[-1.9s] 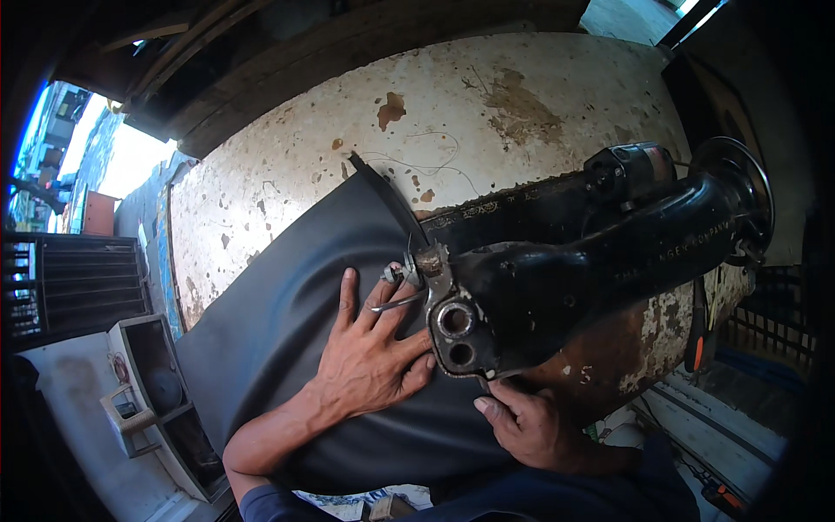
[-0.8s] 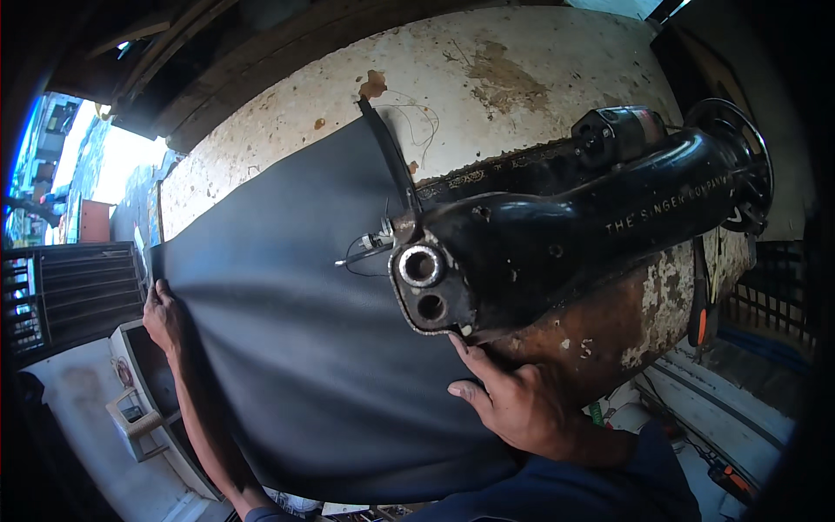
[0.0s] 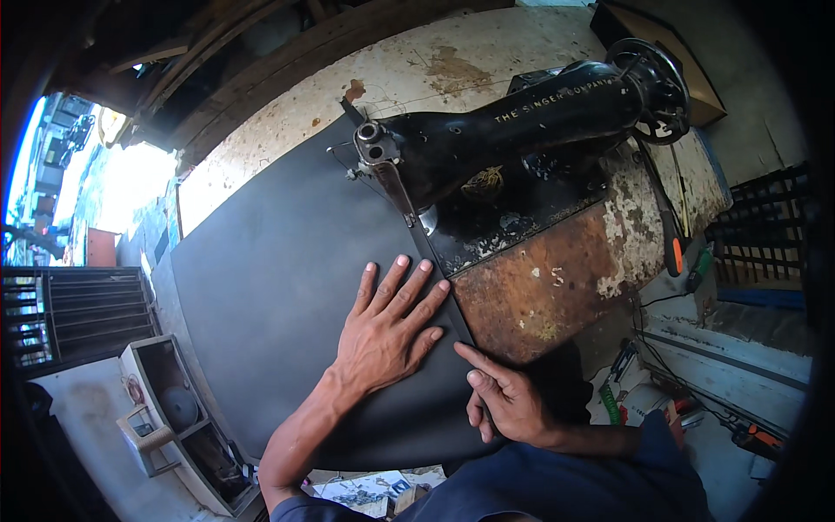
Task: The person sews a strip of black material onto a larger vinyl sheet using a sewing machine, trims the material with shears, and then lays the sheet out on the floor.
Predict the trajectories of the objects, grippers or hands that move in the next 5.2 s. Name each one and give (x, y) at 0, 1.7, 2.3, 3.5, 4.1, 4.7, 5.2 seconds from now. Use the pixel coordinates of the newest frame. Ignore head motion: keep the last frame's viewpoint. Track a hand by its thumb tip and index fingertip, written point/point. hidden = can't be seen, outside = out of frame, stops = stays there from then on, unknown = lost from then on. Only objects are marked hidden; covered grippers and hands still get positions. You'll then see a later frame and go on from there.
large black vinyl sheet: (313, 300) (318, 272) (308, 252) (304, 303) (318, 289) (305, 271) (307, 260)
narrow black material strip: (438, 277) (450, 251) (422, 197) (440, 269) (454, 285) (434, 248) (421, 220)
left hand: (438, 332)/(445, 284) (432, 308)/(447, 261) (415, 275)/(428, 244) (422, 307)/(418, 255) (437, 319)/(448, 277) (448, 331)/(458, 285) (436, 316)/(447, 270)
right hand: (471, 378)/(454, 350) (358, 124)/(374, 113) (340, 103)/(355, 97) (463, 337)/(459, 336) (513, 391)/(514, 384) (334, 140)/(348, 129) (326, 114)/(338, 112)

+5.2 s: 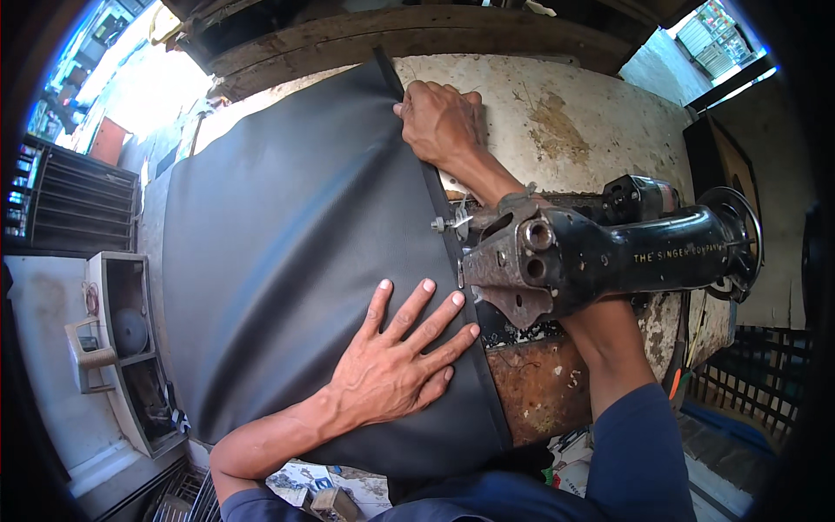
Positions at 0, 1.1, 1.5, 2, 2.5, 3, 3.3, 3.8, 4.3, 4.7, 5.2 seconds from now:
large black vinyl sheet: (320, 261) (318, 236) (334, 268) (320, 266) (314, 263) (322, 274) (323, 298) (323, 295) (322, 284) (318, 261) (311, 255)
narrow black material strip: (454, 261) (438, 220) (470, 289) (466, 308) (452, 311) (448, 299) (449, 321) (441, 314) (453, 303) (472, 307) (464, 298)
left hand: (443, 374)/(472, 334) (422, 329)/(458, 306) (258, 277)/(252, 234) (155, 246)/(154, 248) (171, 230)/(160, 218) (227, 260)/(216, 236) (221, 257)/(211, 234) (428, 390)/(459, 361) (438, 408)/(477, 384) stops
right hand: (399, 108)/(411, 110) (395, 73)/(406, 73) (482, 311)/(494, 293) (467, 405)/(479, 401) (444, 450)/(451, 436) (434, 440)/(431, 445) (454, 483)/(462, 490) (457, 476)/(458, 485) (468, 482)/(477, 475) (481, 195)/(486, 164) (419, 125)/(437, 124)

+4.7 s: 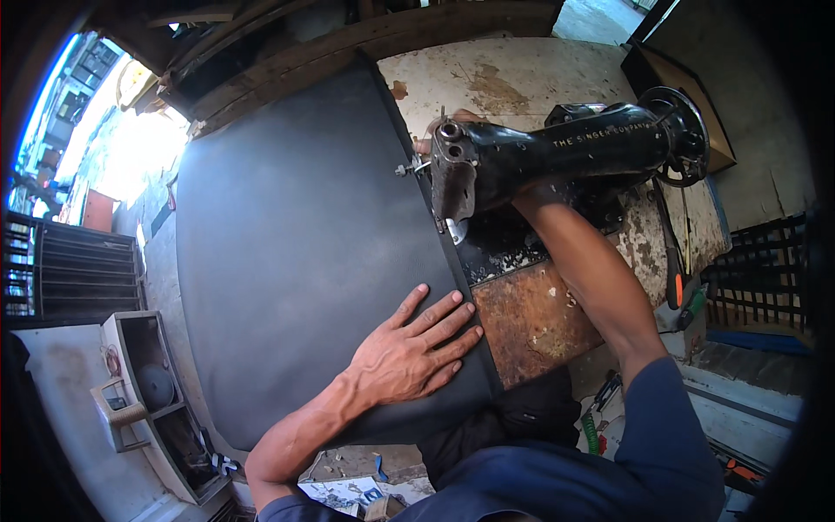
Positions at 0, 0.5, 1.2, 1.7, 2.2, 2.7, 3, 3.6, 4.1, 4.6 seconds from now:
large black vinyl sheet: (313, 254) (307, 255) (315, 243) (315, 235) (323, 238) (317, 283) (315, 284) (322, 272) (309, 270) (315, 267)
narrow black material strip: (450, 254) (446, 256) (433, 232) (429, 202) (448, 233) (454, 290) (456, 289) (448, 262) (448, 249) (440, 229)
left hand: (453, 364)/(477, 332) (451, 363)/(474, 330) (432, 315)/(455, 280) (419, 282)/(445, 251) (413, 265)/(447, 246) (427, 301)/(447, 266) (437, 307)/(449, 271) (449, 329)/(468, 295) (456, 340)/(474, 301) (449, 331)/(467, 291)
right hand: (433, 163)/(432, 139) (373, 126)/(387, 121) (362, 98)/(375, 89) (355, 74)/(367, 72) (377, 83)/(386, 82) (482, 369)/(497, 357) (496, 377)/(503, 373) (501, 391)/(517, 384) (374, 138)/(386, 127) (355, 115)/(369, 112)

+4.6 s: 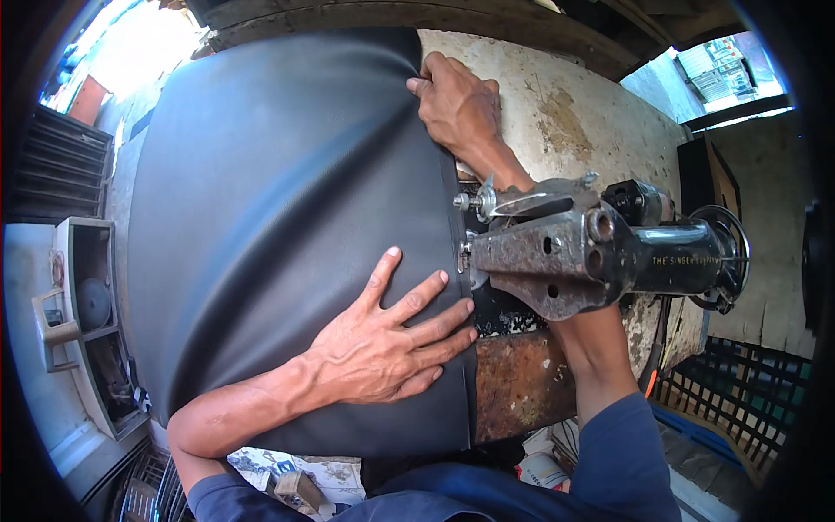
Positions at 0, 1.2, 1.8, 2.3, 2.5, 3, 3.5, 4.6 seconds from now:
large black vinyl sheet: (300, 241) (315, 201) (308, 233) (289, 263) (299, 276) (296, 268) (294, 323) (291, 312)
narrow black material strip: (459, 248) (460, 219) (462, 272) (451, 281) (467, 295) (459, 300) (458, 333) (445, 304)
left hand: (435, 370)/(470, 335) (426, 303)/(473, 288) (167, 249)/(148, 217) (123, 263)/(128, 265) (123, 241)/(125, 240) (124, 220)/(123, 220) (427, 350)/(444, 320) (459, 410)/(461, 348)
right hand: (413, 78)/(431, 82) (427, 31)/(438, 38) (481, 430)/(484, 425) (433, 451)/(435, 428) (455, 461)/(461, 448) (452, 467)/(471, 445) (474, 487)/(476, 479) (513, 428)/(516, 410)

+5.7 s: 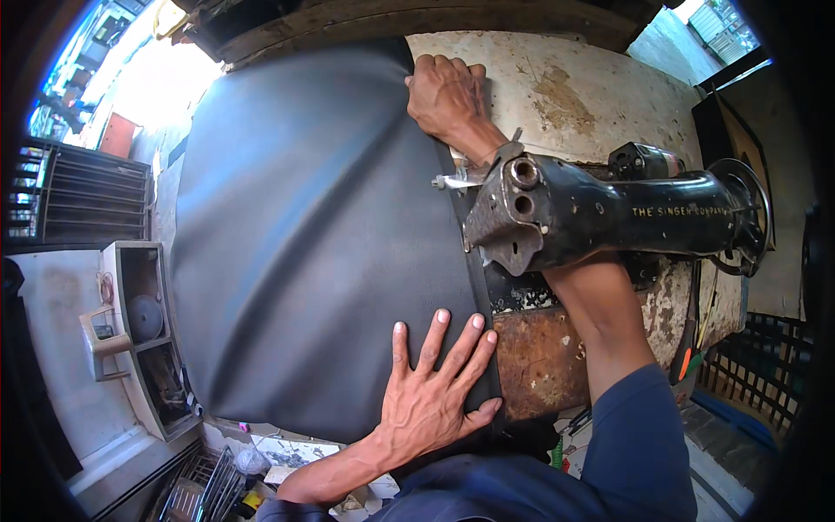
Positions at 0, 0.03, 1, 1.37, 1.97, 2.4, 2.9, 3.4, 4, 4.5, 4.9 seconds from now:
large black vinyl sheet: (326, 248) (325, 248) (325, 218) (321, 216) (321, 254) (321, 245) (308, 263) (332, 306) (333, 308) (329, 285) (318, 266)
narrow black material strip: (472, 268) (471, 267) (464, 202) (471, 200) (479, 212) (471, 243) (463, 281) (469, 298) (460, 284) (477, 283) (472, 266)
left hand: (495, 400)/(488, 337) (495, 400)/(488, 337) (487, 330)/(482, 263) (484, 315)/(481, 267) (330, 259)/(322, 218) (178, 219)/(180, 226) (177, 238)/(161, 228) (457, 360)/(462, 324) (481, 378)/(479, 330) (495, 406)/(489, 346) (497, 414)/(488, 354)
right hand: (411, 85)/(425, 80) (411, 84)/(425, 78) (391, 37)/(403, 30) (388, 29)/(404, 28) (500, 189)/(495, 173) (476, 386)/(497, 347) (475, 404)/(496, 379) (477, 427)/(484, 419) (484, 429)/(488, 422) (481, 158)/(480, 129) (417, 121)/(429, 105)

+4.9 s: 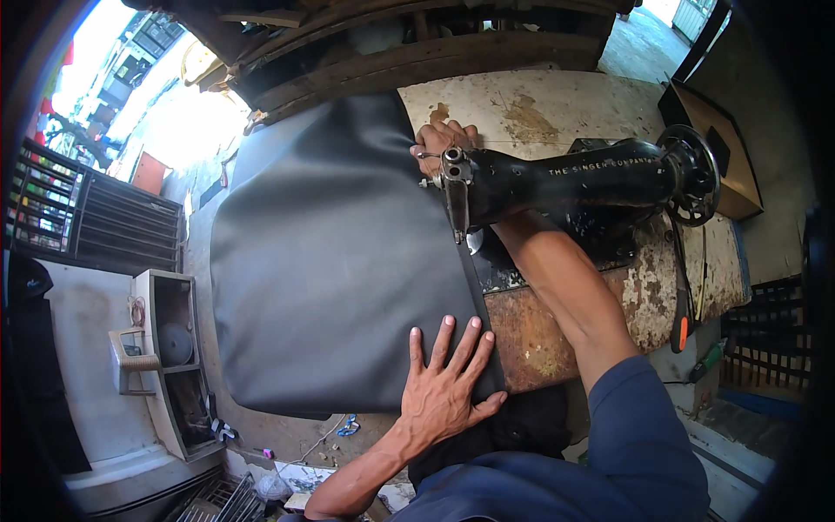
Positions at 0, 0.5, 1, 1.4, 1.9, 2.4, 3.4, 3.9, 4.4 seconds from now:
large black vinyl sheet: (339, 268) (342, 262) (346, 248) (346, 238) (341, 232) (353, 255) (353, 264) (348, 282) (347, 275)
narrow black material strip: (470, 271) (467, 274) (461, 263) (461, 250) (464, 221) (483, 252) (466, 286) (461, 280) (460, 275)
right hand: (413, 155)/(421, 142) (410, 131)/(419, 124) (403, 110)/(413, 105) (400, 96)/(411, 90) (396, 87)/(408, 84) (493, 203)/(495, 186) (494, 405)/(484, 387) (482, 434)/(490, 420) (487, 438)/(491, 433)

